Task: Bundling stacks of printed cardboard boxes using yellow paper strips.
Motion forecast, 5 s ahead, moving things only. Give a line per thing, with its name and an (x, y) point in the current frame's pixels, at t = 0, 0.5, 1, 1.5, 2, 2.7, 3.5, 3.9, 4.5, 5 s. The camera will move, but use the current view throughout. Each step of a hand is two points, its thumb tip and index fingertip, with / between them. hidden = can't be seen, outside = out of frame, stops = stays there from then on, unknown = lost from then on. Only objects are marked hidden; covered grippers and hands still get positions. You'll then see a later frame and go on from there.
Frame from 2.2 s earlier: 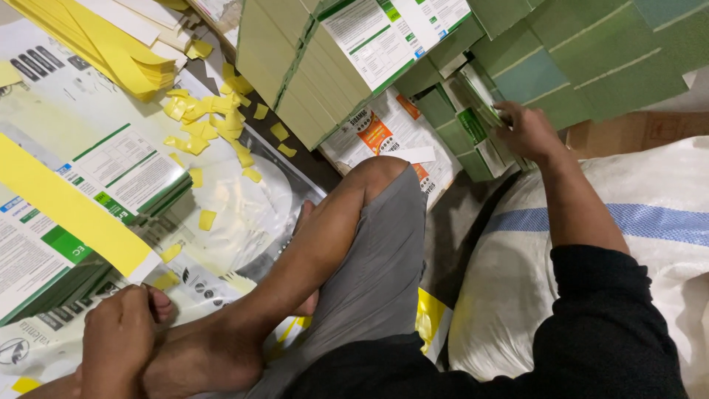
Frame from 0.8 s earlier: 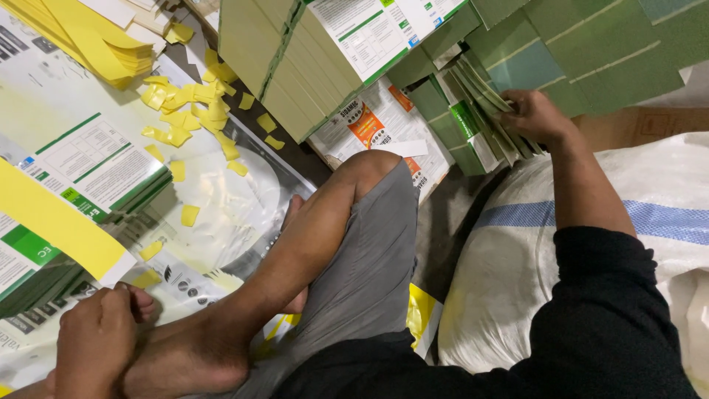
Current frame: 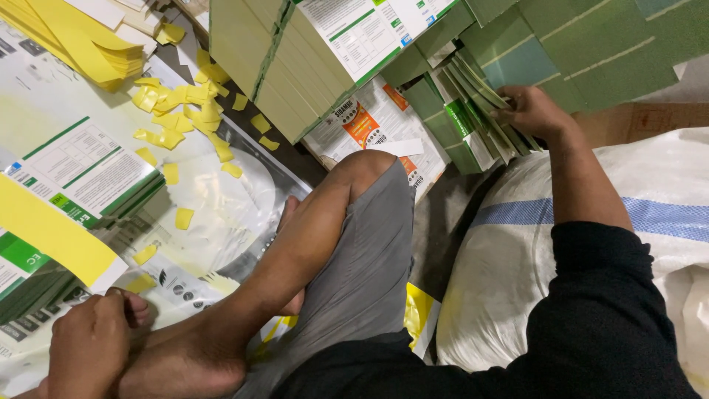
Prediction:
stack of green and white printed cartons: (486, 92) (485, 96) (486, 86) (486, 90) (486, 80) (492, 73) (224, 320) (118, 293) (53, 204) (19, 222)
left hand: (112, 294)/(139, 311) (113, 294)/(139, 312) (112, 294)/(138, 309) (112, 294)/(136, 308) (113, 294)/(138, 308) (114, 292)/(141, 306) (156, 355)/(177, 304) outside outside outside
right hand: (493, 114)/(495, 99) (493, 115)/(497, 86) (494, 115)/(479, 93) (484, 115)/(476, 95) (489, 110)/(479, 88) (503, 109)/(498, 107) (279, 332)/(222, 361) (196, 170)/(169, 148) (158, 165)/(140, 120) (151, 163)/(106, 117)

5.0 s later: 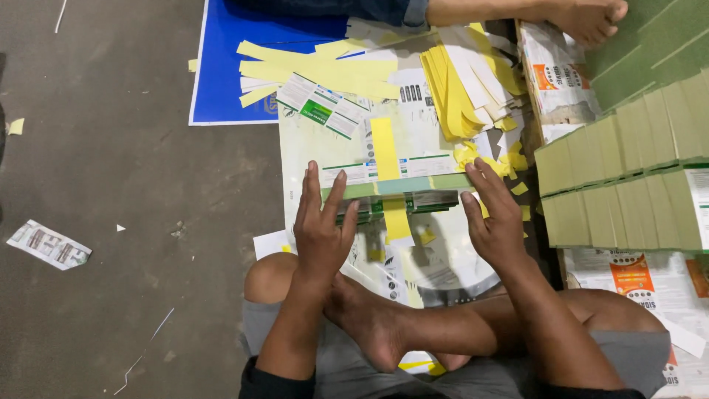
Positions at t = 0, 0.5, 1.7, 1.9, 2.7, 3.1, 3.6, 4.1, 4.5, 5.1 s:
stack of green and white printed cartons: (393, 188) (400, 185) (398, 184) (399, 181) (399, 184) (395, 176) (391, 172) (405, 180) (389, 174) (386, 177)
left hand: (354, 205)/(340, 173) (341, 201)/(318, 172) (338, 201)/(308, 175) (335, 201)/(312, 175) (327, 205)/(309, 179) (323, 203)/(311, 179) (315, 201)/(307, 180) (323, 200)/(320, 182) (318, 196)/(316, 189) (321, 193)/(317, 188)
right hand: (464, 196)/(476, 161) (461, 188)/(468, 159) (465, 185)/(478, 154) (464, 184)/(472, 157) (458, 186)/(461, 164) (456, 182)/(455, 174) (455, 181)/(457, 172) (473, 182)/(475, 180) (466, 171)/(459, 169) (455, 174)/(450, 171)

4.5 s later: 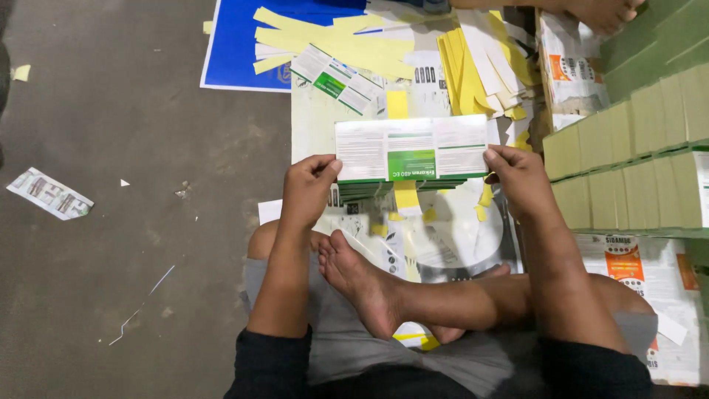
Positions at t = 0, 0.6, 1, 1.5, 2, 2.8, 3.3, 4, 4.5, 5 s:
stack of green and white printed cartons: (411, 150) (406, 153) (406, 154) (403, 150) (401, 154) (400, 152) (401, 153) (395, 149) (395, 142) (398, 150)
yellow paper strip with white back: (405, 195) (405, 195) (405, 195) (405, 195) (405, 195) (405, 195) (405, 195) (397, 139) (394, 134) (397, 142)
left hand: (339, 164)/(337, 157) (341, 162)/(337, 157) (341, 162)/(337, 160) (341, 161)/(331, 151) (345, 193)/(367, 116) (374, 199)/(383, 142) (385, 185)/(385, 169) (385, 181)/(382, 166) (384, 175)/(380, 159) (388, 177)/(388, 153)
right hand: (488, 155)/(481, 153) (476, 158)/(470, 155) (472, 158)/(471, 156) (470, 154)/(483, 143) (444, 196)/(423, 115) (448, 189)/(414, 116) (417, 136)/(428, 79) (401, 158)/(398, 148) (400, 156)/(396, 148) (403, 201)/(403, 169)

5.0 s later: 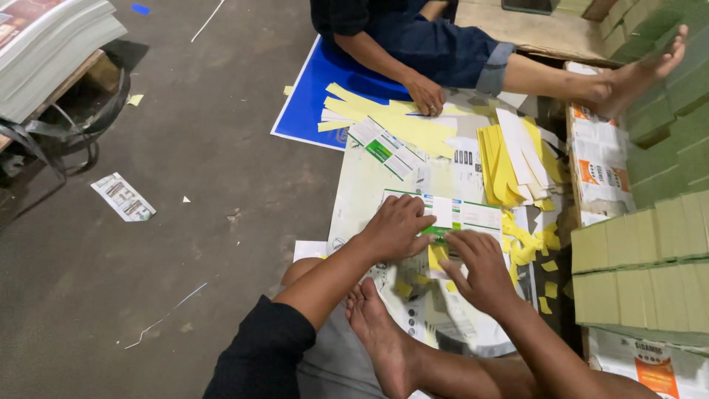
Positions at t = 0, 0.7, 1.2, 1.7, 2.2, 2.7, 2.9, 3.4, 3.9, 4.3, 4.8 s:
yellow paper strip with white back: (442, 213) (441, 212) (439, 220) (440, 221) (442, 228) stops
yellow paper strip with white back: hidden hidden hidden hidden hidden hidden hidden (504, 177) (511, 161) (479, 226) (498, 224)
left hand: (429, 242)/(432, 221) (417, 231)/(426, 223) (411, 227)/(436, 208) (409, 227)/(435, 209) (412, 231)/(437, 215) (416, 238)/(431, 223) (423, 236)/(431, 225) (453, 347)/(446, 342) (463, 323)/(467, 314) (458, 276)/(456, 276) (452, 275)/(449, 278)
right hand: (441, 266)/(445, 237) (447, 243)/(457, 240) (441, 220)/(446, 204) (442, 219)/(444, 203) (443, 219)/(457, 193) (499, 222)/(514, 198) (528, 248)/(537, 247) (503, 218)/(507, 197) (519, 199)/(521, 194) (474, 286)/(470, 273) (458, 281)/(464, 262)

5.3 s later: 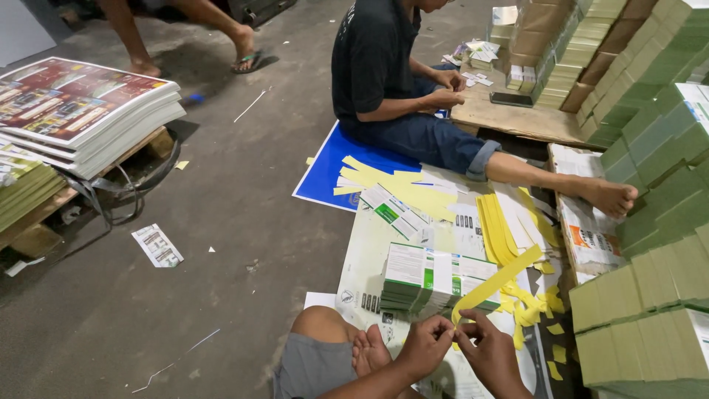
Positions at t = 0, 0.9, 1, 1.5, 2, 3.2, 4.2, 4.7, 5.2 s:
yellow paper strip with white back: (495, 282) (505, 293) (506, 293) (504, 295) (506, 289) (441, 282) (440, 274) (446, 270) (446, 270)
left hand: (452, 329)/(451, 333) (450, 331)/(449, 329) (451, 333)/(449, 331) (448, 337)/(448, 336) (447, 335)/(448, 331) (439, 326)/(440, 339) (425, 312)/(433, 329) (419, 305)/(420, 326) (389, 307)/(380, 330)
right hand: (457, 332)/(464, 313) (456, 331)/(468, 319) (457, 332)/(468, 321) (459, 333)/(463, 327) (457, 331)/(459, 325) (555, 313)/(545, 315) (521, 316)/(516, 313) (519, 316)/(515, 312) outside

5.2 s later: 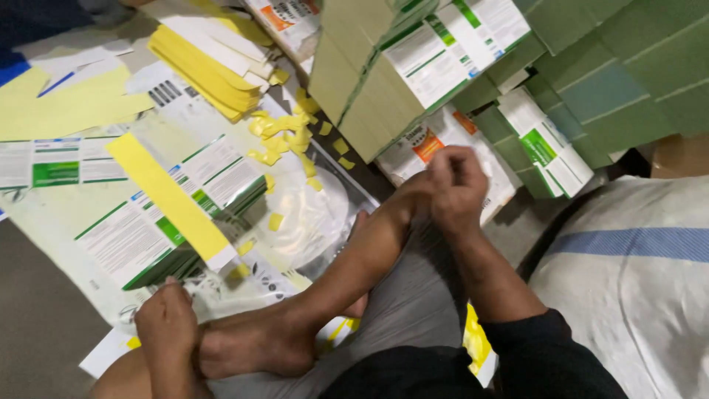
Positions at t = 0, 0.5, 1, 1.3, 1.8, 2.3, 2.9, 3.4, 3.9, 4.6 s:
stack of printed cartons with blue backing sheet: (544, 142) (544, 142) (539, 118) (540, 117) (534, 120) (533, 120) (530, 117) (528, 119) (520, 119) (525, 177)
left hand: (167, 280)/(186, 301) (177, 279)/(190, 305) (179, 279)/(193, 306) (177, 279)/(191, 307) (173, 281)/(189, 307) (174, 279)/(188, 307) (172, 278)/(189, 306) (173, 278)/(188, 306) (173, 278)/(188, 306) (213, 285)/(229, 299)
right hand: (436, 158)/(438, 157) (527, 175)/(552, 138) (528, 161)/(543, 130) (533, 157)/(544, 135) (534, 155)/(542, 137) (526, 163)/(540, 138) (528, 157)/(538, 137) (527, 161)/(533, 134) (532, 157)/(522, 138) (559, 183)/(602, 116)

